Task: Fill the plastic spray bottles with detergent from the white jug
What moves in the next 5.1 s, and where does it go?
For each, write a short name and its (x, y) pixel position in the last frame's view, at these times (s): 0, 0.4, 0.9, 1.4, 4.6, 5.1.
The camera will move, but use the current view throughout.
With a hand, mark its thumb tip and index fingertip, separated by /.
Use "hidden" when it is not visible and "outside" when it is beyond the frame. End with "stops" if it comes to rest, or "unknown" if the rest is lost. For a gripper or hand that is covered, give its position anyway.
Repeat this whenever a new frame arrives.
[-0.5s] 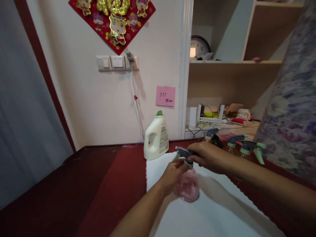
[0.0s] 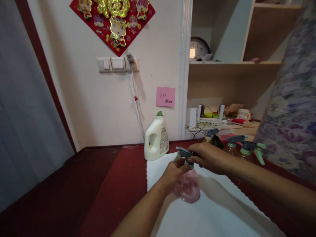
pink spray bottle: (189, 187) (188, 187) (189, 187) (189, 187) (217, 160) (219, 161)
gray and green spray head with tube: (185, 155) (184, 155) (185, 155) (186, 155) (220, 137) (228, 138)
left hand: (193, 165)/(193, 162) (195, 169)/(191, 158) (196, 169)/(193, 159) (195, 168)/(193, 158) (181, 157)/(180, 158) (164, 135)/(163, 153)
right hand: (190, 160)/(193, 162) (190, 159)/(192, 162) (190, 159)/(191, 162) (190, 159)/(191, 162) (211, 164)/(214, 152) (207, 184)/(222, 201)

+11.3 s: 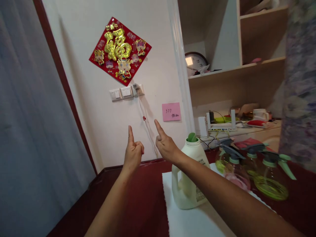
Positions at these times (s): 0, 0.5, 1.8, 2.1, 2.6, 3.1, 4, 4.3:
pink spray bottle: (238, 176) (238, 176) (238, 176) (238, 176) (234, 173) (240, 186) (265, 234) (264, 236)
gray and green spray head with tube: (233, 153) (233, 153) (233, 153) (233, 153) (231, 151) (237, 159) (258, 191) (257, 194)
left hand: (143, 146)/(129, 128) (145, 148)/(132, 131) (165, 158)/(156, 149) (169, 166)/(161, 158) (171, 173)/(164, 165) (203, 193)/(198, 185) (271, 208)/(272, 194) (271, 215)/(266, 191)
right hand: (160, 143)/(156, 121) (160, 146)/(157, 126) (199, 212)/(185, 193) (240, 190)/(236, 186) (232, 175)/(238, 158) unknown

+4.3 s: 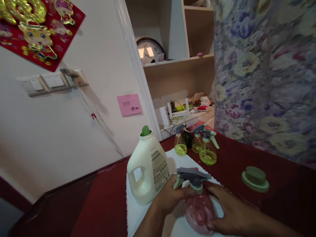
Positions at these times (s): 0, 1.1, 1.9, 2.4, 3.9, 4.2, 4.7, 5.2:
pink spray bottle: (200, 211) (201, 208) (192, 197) (194, 198) hidden hidden (191, 195) hidden
gray and green spray head with tube: (194, 177) (190, 180) (188, 182) (187, 179) (186, 163) (193, 160) (239, 144) (212, 183)
left hand: (200, 195)/(201, 171) (206, 203)/(196, 176) (213, 225)/(191, 178) (215, 224)/(189, 179) unknown
right hand: (212, 229)/(186, 186) (208, 189)/(196, 165) (190, 179)/(183, 188) (180, 176)/(180, 167) (187, 163)/(183, 165) (195, 160)/(182, 158) (236, 145)/(230, 133) (227, 184)/(211, 184)

